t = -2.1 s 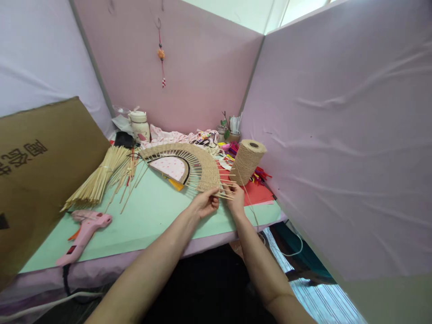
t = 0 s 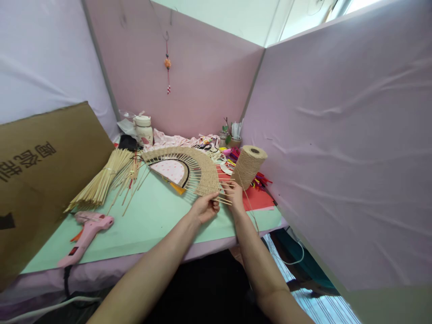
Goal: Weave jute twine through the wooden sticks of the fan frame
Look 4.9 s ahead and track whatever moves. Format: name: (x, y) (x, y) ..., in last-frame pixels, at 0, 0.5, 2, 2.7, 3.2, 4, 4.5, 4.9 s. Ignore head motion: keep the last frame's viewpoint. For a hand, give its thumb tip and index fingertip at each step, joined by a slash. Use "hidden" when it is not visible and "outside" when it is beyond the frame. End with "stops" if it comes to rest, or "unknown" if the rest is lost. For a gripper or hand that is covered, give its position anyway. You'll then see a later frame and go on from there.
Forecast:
semicircular woven fan frame with wooden sticks: (195, 162) (193, 162) (191, 163) (186, 157) (171, 155) (170, 162) (166, 162) (160, 162)
strand of jute twine: (250, 205) (249, 206) (248, 200) (248, 203) (245, 205) (223, 221) (219, 221) (215, 223)
left hand: (219, 193)/(218, 192) (214, 190)/(214, 188) (213, 191)/(216, 188) (210, 197)/(212, 202) (192, 178)/(186, 159) (190, 186)/(194, 171) (183, 193)/(186, 179) (175, 200)/(183, 183)
right hand: (222, 181)/(222, 184) (216, 184)/(218, 187) (218, 177)/(219, 180) (209, 170)/(211, 172) (201, 176)/(203, 178) (195, 184)/(194, 185) (185, 188)/(194, 193) (179, 190)/(190, 192)

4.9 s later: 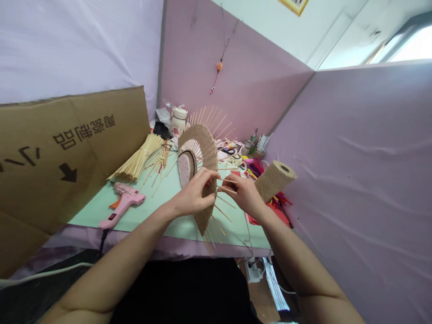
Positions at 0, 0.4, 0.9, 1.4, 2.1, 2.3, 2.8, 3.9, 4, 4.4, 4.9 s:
strand of jute twine: (247, 227) (246, 228) (245, 228) (251, 235) (241, 227) (243, 226) (245, 226) (248, 230) (248, 230) (229, 215) (233, 202)
left hand: (210, 194)/(221, 180) (220, 192)/(221, 181) (216, 191)/(221, 182) (215, 194)/(221, 182) (215, 187)/(220, 180) (216, 187)/(219, 180) (216, 189)/(220, 182) (215, 189)/(219, 180) (215, 189)/(219, 180) (211, 188)/(217, 179) (222, 188)/(226, 184)
right hand: (217, 186)/(224, 191) (217, 187)/(230, 192) (224, 193)/(229, 198) (242, 194)/(241, 199) (221, 167)/(223, 172) (222, 166)/(225, 171) (223, 168)/(228, 174) (239, 156)/(238, 161) (239, 154)/(239, 159) (213, 151)/(211, 155) (220, 149)/(219, 152)

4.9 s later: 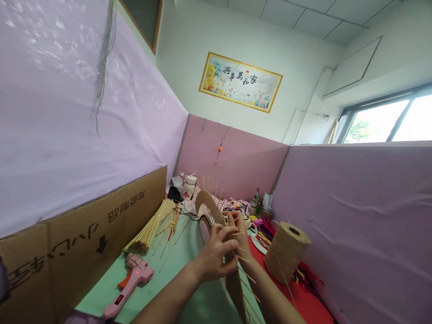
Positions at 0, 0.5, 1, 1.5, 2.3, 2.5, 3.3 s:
semicircular woven fan frame with wooden sticks: (214, 214) (223, 215) (227, 215) (227, 216) (227, 217) (229, 218) (230, 238)
strand of jute twine: (248, 277) (247, 286) (250, 271) (269, 307) (253, 281) (246, 285) (248, 286)
left hand: (234, 258)/(237, 252) (237, 254)/(244, 244) (241, 256)/(243, 229) (242, 256)/(243, 234) (241, 257)/(242, 234) (241, 256)/(243, 233) (231, 217)/(234, 210)
right hand: (228, 214)/(227, 216) (236, 216)/(236, 220) (236, 216)/(236, 219) (249, 212)/(251, 211) (241, 207)/(243, 209) (235, 209)/(237, 214) (232, 210)/(235, 216)

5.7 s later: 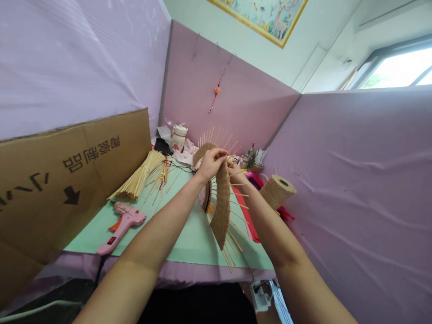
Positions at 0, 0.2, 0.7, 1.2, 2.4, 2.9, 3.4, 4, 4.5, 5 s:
strand of jute twine: (238, 245) (239, 247) (241, 252) hidden (234, 194) (236, 193) (238, 191) (238, 193) (238, 194) (236, 190)
left hand: (226, 157)/(228, 155) (227, 156)/(228, 155) (219, 156)/(221, 147) (221, 156)/(226, 150) (216, 163)/(220, 158) (217, 164)/(216, 157) (217, 154)/(216, 157) (217, 156)/(217, 155) (222, 153)/(215, 156) (215, 154)/(212, 157)
right hand: (217, 162)/(216, 162) (222, 159)/(221, 158) (224, 152)/(225, 157) (225, 152)/(225, 158) (220, 158)/(222, 156) (217, 155)/(221, 152) (217, 151)/(223, 148) (213, 149)/(223, 147) (213, 150)/(220, 152) (219, 150)/(220, 155)

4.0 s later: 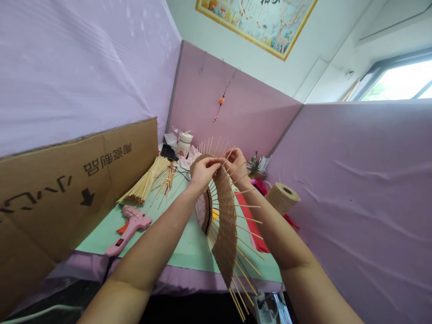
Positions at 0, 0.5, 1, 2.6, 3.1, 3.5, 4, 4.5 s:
strand of jute twine: (242, 200) (242, 201) (240, 197) (244, 259) (242, 240) (240, 226) (239, 210) (246, 218)
left hand: (222, 163)/(221, 162) (226, 160)/(220, 163) (220, 162)/(217, 164) (221, 164)/(220, 165) (217, 161)/(219, 154) stops
right hand: (218, 157)/(228, 155) (218, 157)/(225, 159) (224, 157)/(224, 162) (217, 153)/(217, 157) unknown

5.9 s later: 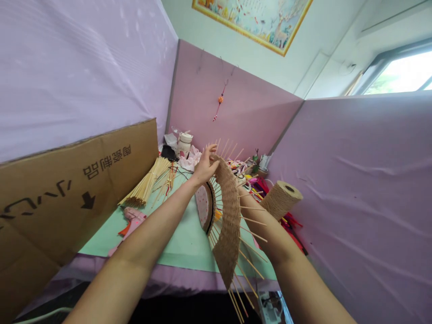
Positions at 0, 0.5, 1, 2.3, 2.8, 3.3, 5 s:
semicircular woven fan frame with wooden sticks: (225, 195) (226, 197) (219, 198) hidden hidden (205, 159) (220, 185)
left hand: (217, 162)/(217, 147) (216, 156)/(220, 153) (222, 152)/(219, 156) (200, 234)/(204, 206) unknown

